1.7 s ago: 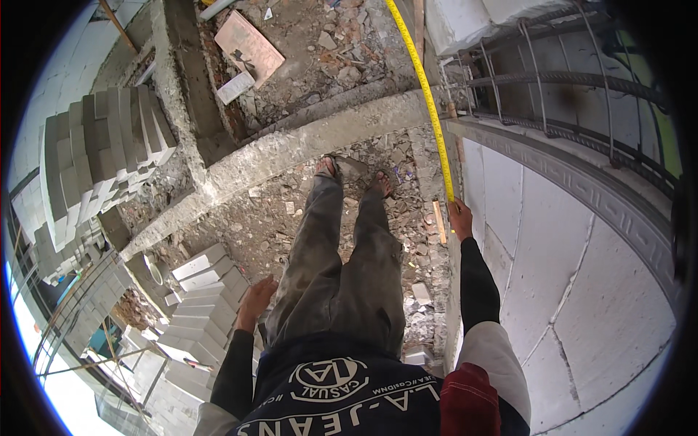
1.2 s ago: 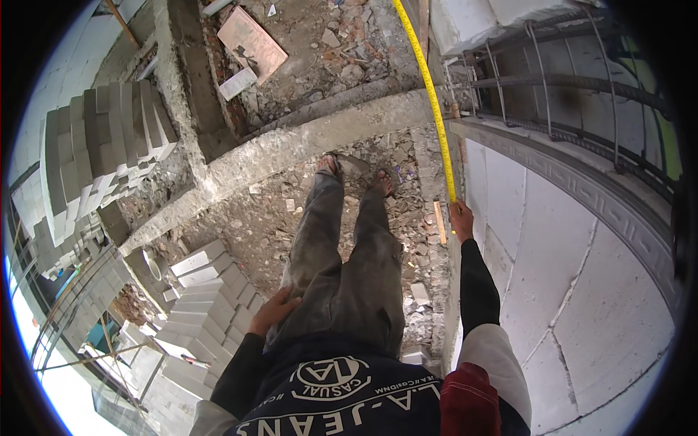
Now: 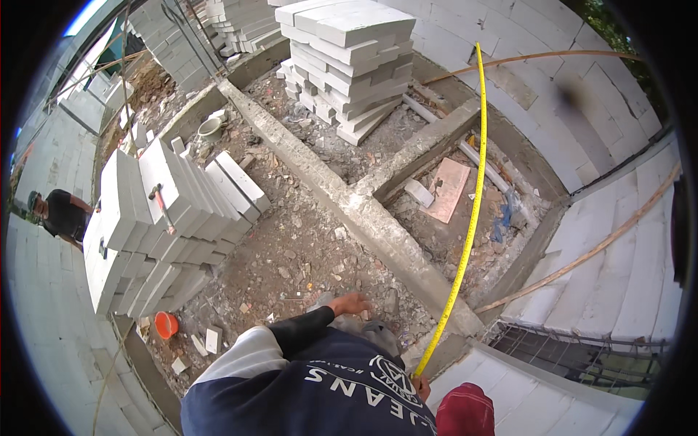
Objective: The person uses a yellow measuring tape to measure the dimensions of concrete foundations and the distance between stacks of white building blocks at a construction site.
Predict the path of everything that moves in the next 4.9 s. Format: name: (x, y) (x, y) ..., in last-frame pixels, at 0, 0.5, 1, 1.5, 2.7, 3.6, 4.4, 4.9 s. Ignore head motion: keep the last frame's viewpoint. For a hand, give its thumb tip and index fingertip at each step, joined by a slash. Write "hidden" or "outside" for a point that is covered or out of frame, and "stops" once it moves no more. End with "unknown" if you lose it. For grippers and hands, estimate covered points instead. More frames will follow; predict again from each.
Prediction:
yellow measuring tape: (474, 218) (346, 84) (256, 80) (220, 96) (236, 63) (240, 56) (243, 54) (246, 57)
left hand: (373, 306)/(369, 302) (330, 256)/(343, 261) (269, 183)/(282, 190) (214, 161)/(222, 173) (208, 110)/(210, 121) (197, 86)/(195, 94) (199, 82)/(197, 89) (204, 86)/(202, 92)
right hand: (415, 376)/(412, 376) (339, 266)/(335, 269) (264, 184)/(273, 176) (297, 170)/(308, 170) (256, 67)/(257, 78) (235, 64)/(235, 69) (243, 55)/(241, 59) (245, 58)/(243, 62)

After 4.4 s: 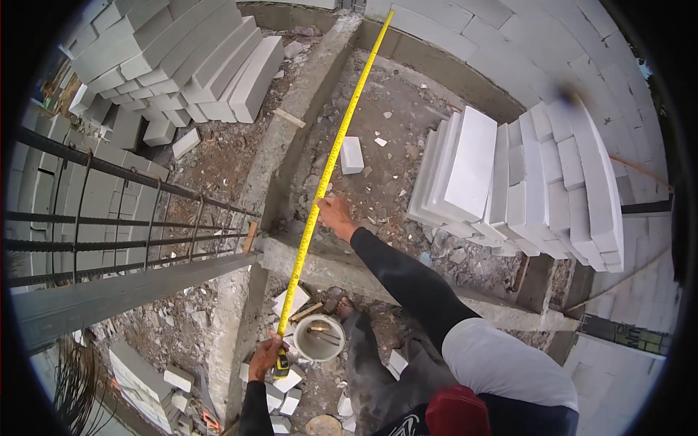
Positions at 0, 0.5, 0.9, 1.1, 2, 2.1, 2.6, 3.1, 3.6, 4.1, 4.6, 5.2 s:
yellow measuring tape: (320, 196) (300, 184) (298, 179) (285, 203) (278, 226) (279, 227) (284, 226) (421, 234) (492, 242) (508, 301) (592, 322) (592, 353)
left hand: (278, 337)/(286, 348) (265, 312)/(272, 324) (265, 302)/(271, 314) (255, 295)/(262, 308) (260, 287)/(264, 301) (261, 287)/(264, 300) (268, 295)/(272, 306) (390, 374)/(392, 382) (467, 331)/(465, 330) (489, 250)/(492, 255) (617, 251)/(609, 242) (612, 310)/(607, 307)
right hand: (318, 197)/(317, 209) (297, 187)/(298, 198) (295, 183)/(297, 193) (293, 178)/(294, 184) (291, 184)/(292, 188) (292, 184)/(293, 189) (298, 187)/(298, 192) (421, 239)/(415, 244) (483, 346)/(466, 340) (498, 405)/(490, 395) (529, 410)/(524, 402) (533, 424)/(531, 418)

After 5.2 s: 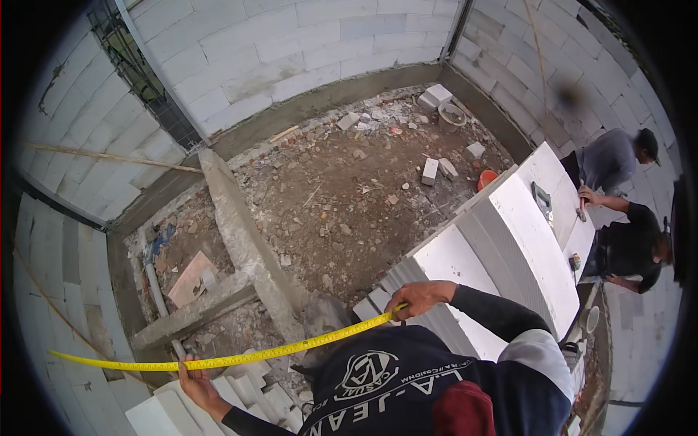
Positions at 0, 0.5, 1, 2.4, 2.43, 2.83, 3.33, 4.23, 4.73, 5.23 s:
yellow measuring tape: (240, 359) (205, 233) (206, 176) (181, 164) (181, 164) (194, 164) (205, 158) (210, 158) (208, 161) (177, 166)
left hand: (177, 365)/(180, 356) (172, 248)/(175, 250) (235, 203)/(237, 205) (306, 164)/(310, 172) (309, 158)/(312, 166) (281, 136)/(291, 148) (289, 126)/(300, 137) (277, 125)/(288, 135) (279, 123)/(288, 134) (285, 134)/(290, 143)
right hand: (398, 317)/(388, 315) (346, 211)/(341, 212) (317, 148)/(316, 150) (241, 122)/(243, 125) (242, 123)/(243, 125) (242, 127)/(243, 129) (241, 129)/(242, 130) (243, 130)/(244, 132) (244, 130)/(245, 131) (235, 125)/(239, 128)

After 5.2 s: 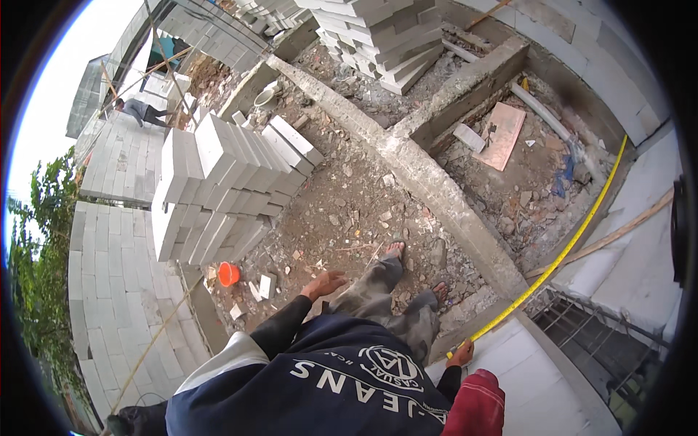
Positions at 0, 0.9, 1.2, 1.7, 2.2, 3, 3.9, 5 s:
yellow measuring tape: (558, 261) (580, 222) (552, 193) (508, 113) (386, 71) (273, 142) (237, 110) (204, 98)
left hand: (344, 279)/(345, 271) (361, 267)/(362, 269) (344, 264)/(345, 264) (323, 224)/(330, 227) (335, 124)/(352, 125) (261, 134)/(274, 131) (225, 108)/(235, 106) (214, 90)/(221, 89)
right hand: (471, 339)/(469, 338) (470, 313)/(467, 314) (447, 335)/(445, 334) (418, 319)/(419, 317) (429, 250)/(432, 244) (414, 216)/(412, 208) (324, 119)/(327, 112) (246, 91)/(251, 93)

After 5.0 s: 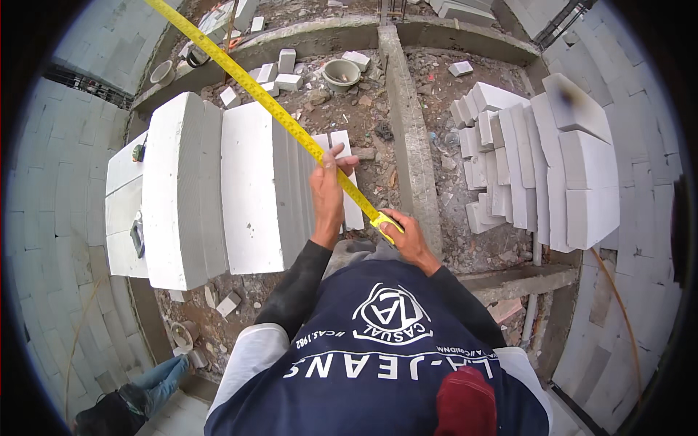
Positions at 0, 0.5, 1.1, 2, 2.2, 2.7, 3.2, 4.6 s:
yellow measuring tape: (286, 120) (261, 61) (256, 55) (244, 26) (205, 46) (169, 32) (191, 32) (177, 29)
left hand: (328, 155)/(338, 147) (266, 53)/(281, 57) (273, 40)/(284, 46) (270, 12)/(285, 17) (234, 21)/(246, 23) (227, 4)/(238, 8) (225, 4)/(230, 14) outside/(165, 6)
right hand: (384, 226)/(381, 214) (391, 172)/(386, 165) (404, 107)/(398, 104) (373, 48)/(366, 50) (360, 39)/(354, 43) (295, 14)/(288, 21) (288, 14)/(284, 20) (304, 19)/(294, 23)

